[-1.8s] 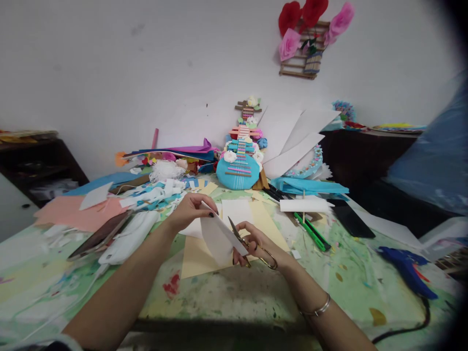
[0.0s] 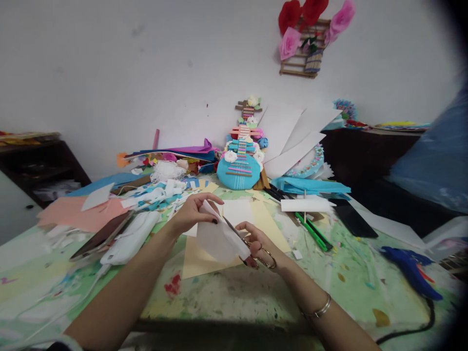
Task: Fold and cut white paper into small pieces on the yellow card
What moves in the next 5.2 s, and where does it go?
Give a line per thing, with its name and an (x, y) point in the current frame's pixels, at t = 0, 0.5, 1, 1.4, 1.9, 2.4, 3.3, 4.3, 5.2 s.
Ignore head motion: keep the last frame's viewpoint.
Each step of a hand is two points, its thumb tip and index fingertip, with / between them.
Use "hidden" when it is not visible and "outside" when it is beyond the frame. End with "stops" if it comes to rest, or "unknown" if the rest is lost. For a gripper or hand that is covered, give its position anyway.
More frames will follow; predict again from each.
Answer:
gold-handled scissors: (246, 240) (253, 244) (252, 243) (251, 242) (249, 242) (251, 240) (251, 240) (253, 226) (291, 208)
thin white paper sheet: (219, 236) (219, 235) (222, 241) (221, 241) (220, 241) (220, 243) (220, 246) (228, 244) (223, 241)
left hand: (218, 220)/(220, 205) (219, 219)/(220, 205) (225, 227)/(229, 211) (223, 227)/(226, 210) (223, 226)/(225, 210) (229, 229)/(231, 212) (233, 235)/(237, 215) (240, 229)/(238, 219) (233, 222)/(233, 209)
right hand: (249, 250)/(238, 235) (255, 241)/(237, 234) (255, 242)/(235, 236) (254, 249)/(237, 232) (242, 246)/(235, 234) (250, 247)/(238, 230) (241, 248)/(238, 230) (241, 236)/(242, 229) (288, 214)/(286, 211)

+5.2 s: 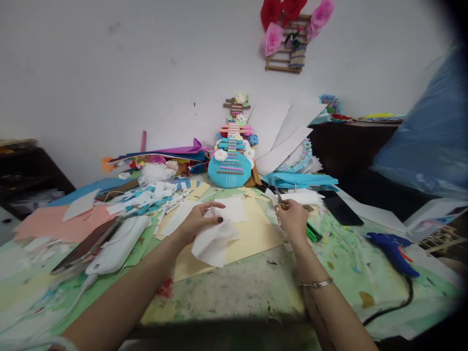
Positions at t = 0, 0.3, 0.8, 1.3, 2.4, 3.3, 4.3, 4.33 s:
gold-handled scissors: (279, 203) (270, 208) (265, 212) (285, 223) stops
thin white paper sheet: (214, 240) (215, 237) (210, 243) (220, 241) (233, 228) (236, 216) stops
narrow white paper strip: (272, 198) (281, 209) (300, 231) stops
left hand: (223, 220)/(223, 207) (218, 213)/(220, 203) (221, 218)/(221, 210) (220, 211)/(220, 203) (222, 235)/(227, 229) (223, 217)/(220, 217) stops
right hand: (278, 209)/(277, 206) (276, 215)/(272, 208) (276, 220)/(272, 211) (236, 231)/(237, 231) (248, 229)/(247, 227) (250, 216)/(252, 216) stops

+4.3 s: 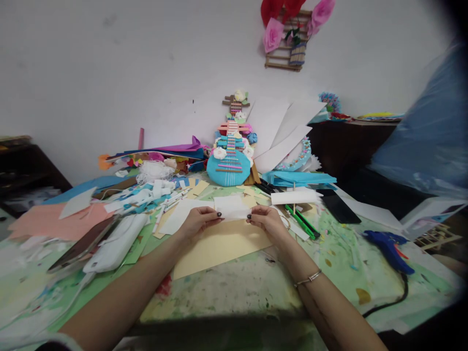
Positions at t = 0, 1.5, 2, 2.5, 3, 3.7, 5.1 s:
left hand: (222, 215)/(217, 215) (220, 216)/(217, 211) (221, 214)/(216, 212) (221, 213)/(215, 213) (221, 214)/(214, 215) (221, 214)/(218, 210) (226, 216)/(211, 194)

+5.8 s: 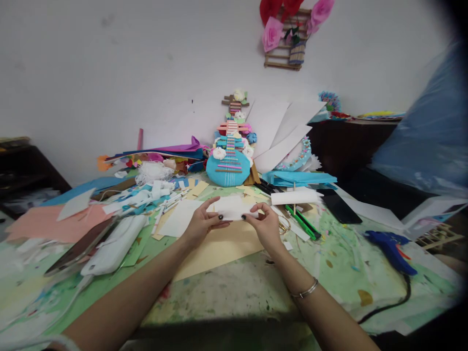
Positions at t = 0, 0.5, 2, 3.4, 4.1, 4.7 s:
thin white paper sheet: (233, 213) (232, 213) (234, 209) (231, 248) (226, 243) (221, 230)
left hand: (226, 217)/(219, 198) (221, 212)/(222, 199) (223, 213)/(214, 200) (232, 222)/(231, 213) (227, 214)/(226, 216) (217, 204)/(214, 208)
right hand: (244, 215)/(253, 213) (245, 214)/(254, 212) (253, 212)/(264, 206) (242, 219)/(242, 215) (236, 225)/(239, 228) (243, 224)/(244, 225)

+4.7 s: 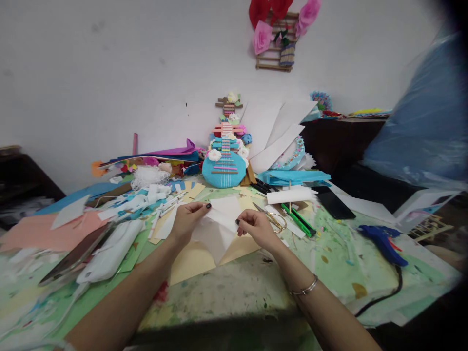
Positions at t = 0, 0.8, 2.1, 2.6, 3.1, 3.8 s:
gold-handled scissors: (271, 217) (265, 216) (242, 220) (243, 215) (243, 211) (242, 229)
thin white paper sheet: (217, 231) (216, 235) (208, 217) (211, 218) (211, 218) (204, 213)
left hand: (213, 206)/(210, 209) (218, 217)/(214, 215) (205, 203)/(203, 198) (208, 205)/(206, 199) (207, 208)/(207, 203) (199, 202)/(198, 198)
right hand: (239, 224)/(240, 225) (276, 219)/(273, 214) (242, 226)/(242, 213) (245, 219)/(245, 208) (245, 217)/(245, 206) (250, 226)/(236, 237)

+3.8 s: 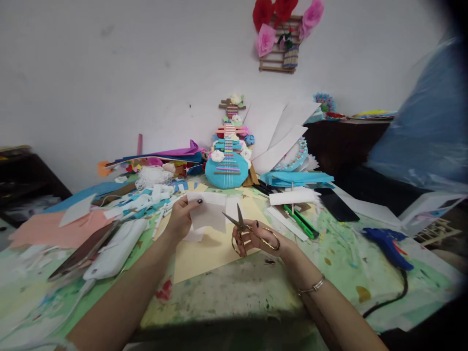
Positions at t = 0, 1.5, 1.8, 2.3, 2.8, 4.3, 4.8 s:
thin white paper sheet: (207, 214) (218, 226) (218, 228) (218, 230) (214, 232) (220, 234) (222, 233)
left hand: (202, 202)/(201, 198) (218, 224)/(218, 218) (218, 225)/(214, 219) (218, 227)/(212, 219) (216, 224)/(211, 216) (216, 228)/(214, 221) (218, 229)/(216, 221)
right hand: (253, 227)/(239, 238) (245, 242)/(231, 240) (246, 242)/(235, 237) (251, 234)/(235, 239) (243, 241)/(237, 239) (249, 243)/(237, 241) (254, 235)/(235, 238)

